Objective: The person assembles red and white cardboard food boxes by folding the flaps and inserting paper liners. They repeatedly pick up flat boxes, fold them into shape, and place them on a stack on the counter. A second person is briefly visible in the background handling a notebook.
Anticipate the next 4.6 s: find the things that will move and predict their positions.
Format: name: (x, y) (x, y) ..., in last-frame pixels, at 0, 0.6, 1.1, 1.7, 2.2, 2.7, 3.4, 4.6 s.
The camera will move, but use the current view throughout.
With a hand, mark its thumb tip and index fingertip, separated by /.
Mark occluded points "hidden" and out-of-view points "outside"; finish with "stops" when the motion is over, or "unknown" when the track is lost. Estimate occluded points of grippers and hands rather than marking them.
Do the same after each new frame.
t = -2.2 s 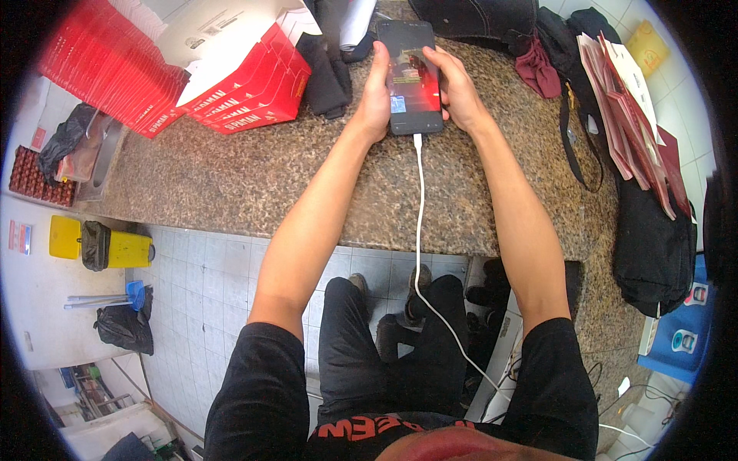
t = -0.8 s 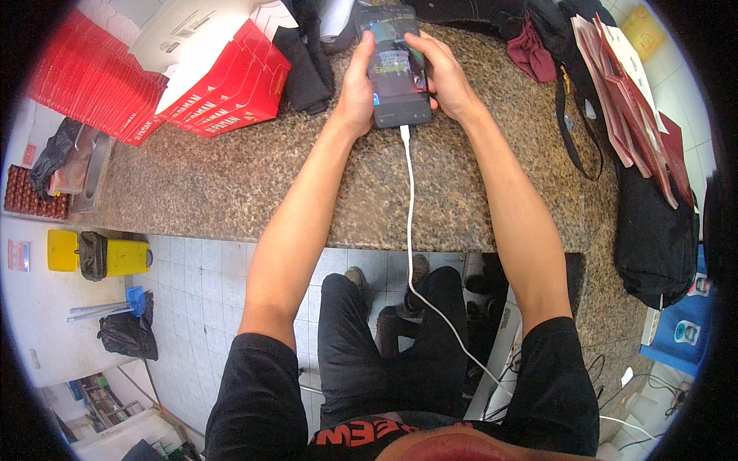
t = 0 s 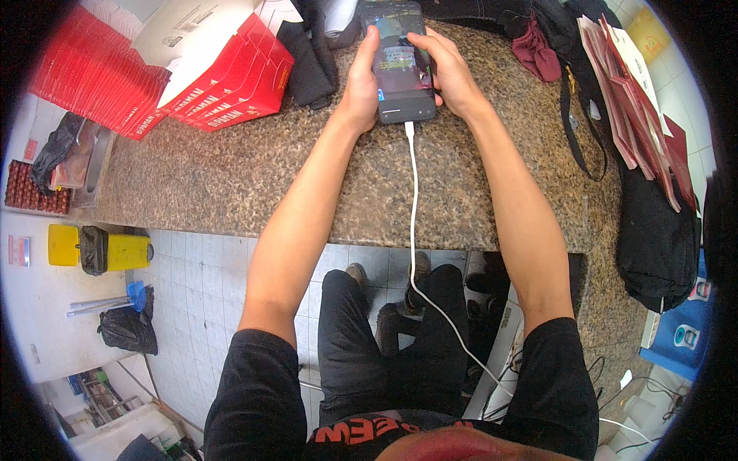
black smartphone with white charging cable: (400, 62) (400, 62) (399, 62) (398, 61) (401, 61) (396, 60) (374, 60) (605, 370)
left hand: (367, 23)/(415, 38) (368, 26)/(416, 42) (366, 28)/(419, 45) (365, 27)/(414, 45) (369, 29)/(418, 46) (364, 28)/(408, 41) (345, 38)/(374, 49) (493, 264)/(500, 250)
right hand: (414, 33)/(396, 35) (416, 32)/(399, 37) (415, 36)/(398, 43) (414, 37)/(395, 42) (415, 38)/(396, 42) (411, 37)/(392, 38) (383, 51)/(382, 46) (572, 378)/(596, 391)

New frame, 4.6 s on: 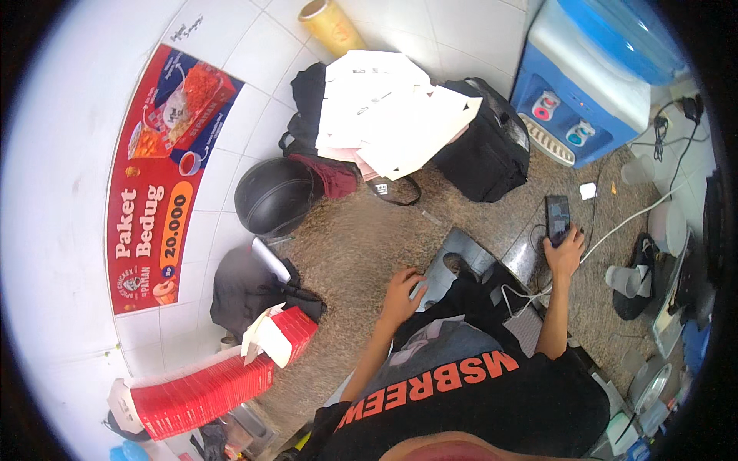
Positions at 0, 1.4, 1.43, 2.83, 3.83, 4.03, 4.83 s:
red and white cardboard food box: (398, 115) (398, 115) (398, 115) (398, 115) (398, 115) (402, 122) (383, 365)
left hand: (425, 286)/(423, 277) (422, 310)/(416, 295) (422, 310)/(416, 295) (424, 309)/(417, 295) (433, 301)/(422, 293) (431, 298)/(422, 291) (382, 370)/(392, 365)
right hand: (550, 241)/(576, 224) (564, 241)/(569, 236) (565, 241)/(569, 236) (568, 243)/(574, 238) (442, 164)/(441, 140) (431, 112)/(422, 101) (397, 346)/(393, 343)

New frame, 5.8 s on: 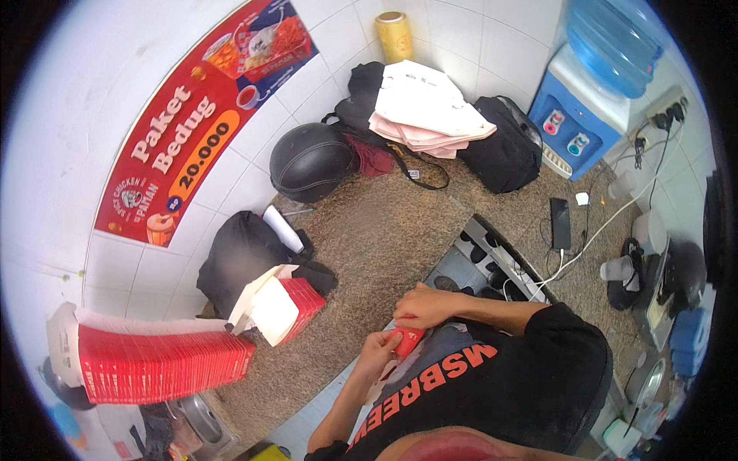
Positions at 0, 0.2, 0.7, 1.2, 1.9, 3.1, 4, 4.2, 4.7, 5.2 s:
red and white cardboard food box: (404, 342) (379, 303) (361, 253) (389, 254) (383, 269) (391, 316) (411, 336) (387, 293) (412, 264) (407, 255)
left hand: (399, 334)/(405, 333) (361, 324)/(346, 308) (381, 296)/(355, 281) (383, 306)/(352, 294) (351, 319)/(369, 299) (401, 346)/(409, 344) (395, 341)/(406, 341) (376, 343)/(381, 339) (400, 309)/(370, 294) (378, 300)/(342, 289)
right hand: (400, 326)/(404, 321) (409, 283)/(415, 286) (392, 287)/(376, 278) (387, 284)/(383, 271) (423, 312)/(388, 302) (391, 308)/(383, 300) (391, 336)/(391, 332) (383, 307)/(386, 302) (410, 296)/(410, 291) (377, 272)/(380, 269)

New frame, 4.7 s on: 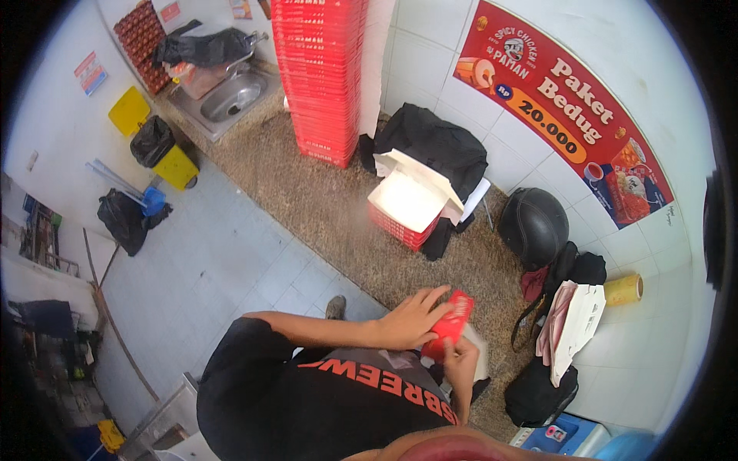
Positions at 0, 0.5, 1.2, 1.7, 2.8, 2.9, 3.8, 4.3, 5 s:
red and white cardboard food box: (452, 328) (461, 324) (500, 239) (488, 198) stops
left hand: (439, 336)/(454, 307) (447, 315)/(457, 279) (427, 305)/(432, 276) (383, 333)/(384, 324) (399, 347)/(399, 337) (401, 348)/(400, 338) (411, 357)/(413, 347) (429, 359)/(436, 352) (410, 358)/(415, 348)
right hand: (445, 340)/(444, 338) (475, 311)/(477, 313) (479, 261)/(486, 248) (564, 311)/(571, 311) (558, 321)/(559, 324) (558, 322)/(559, 323) (559, 320)/(556, 320) (521, 422)/(517, 428) (560, 328)/(565, 325)

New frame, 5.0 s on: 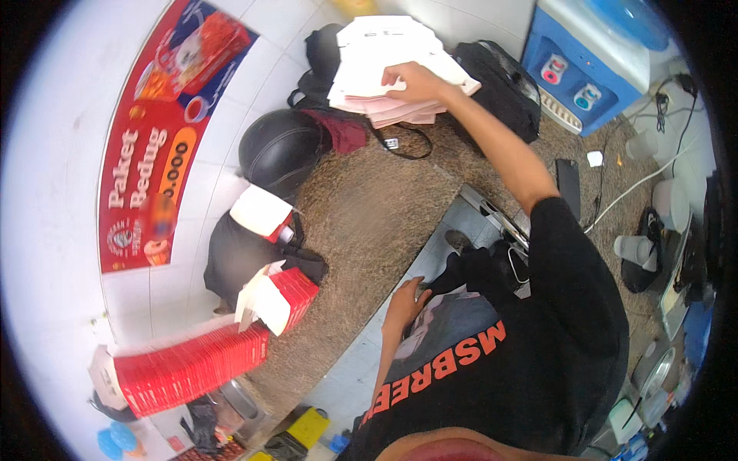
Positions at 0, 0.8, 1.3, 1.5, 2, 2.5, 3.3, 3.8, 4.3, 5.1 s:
red and white cardboard food box: (392, 60) (392, 60) (392, 60) (387, 56) (400, 24) (404, 299) (428, 287) (357, 249) (332, 254) (359, 281)
left hand: (429, 290)/(422, 278) (416, 295)/(407, 287) (412, 294)/(402, 286) (413, 295)/(403, 288) (405, 303)/(392, 286) (393, 307)/(388, 301) (419, 295)/(430, 301) (346, 318)/(319, 307) (360, 297)/(326, 288) (338, 309)/(352, 291)
right hand: (391, 97)/(390, 86) (382, 89)/(374, 81) (363, 93)/(349, 85) (372, 81)/(364, 75) (382, 18)/(372, 11) (412, 300)/(397, 293) (424, 278)/(429, 270) (392, 239)/(401, 243) (350, 263)/(342, 243) (392, 310)/(354, 304)

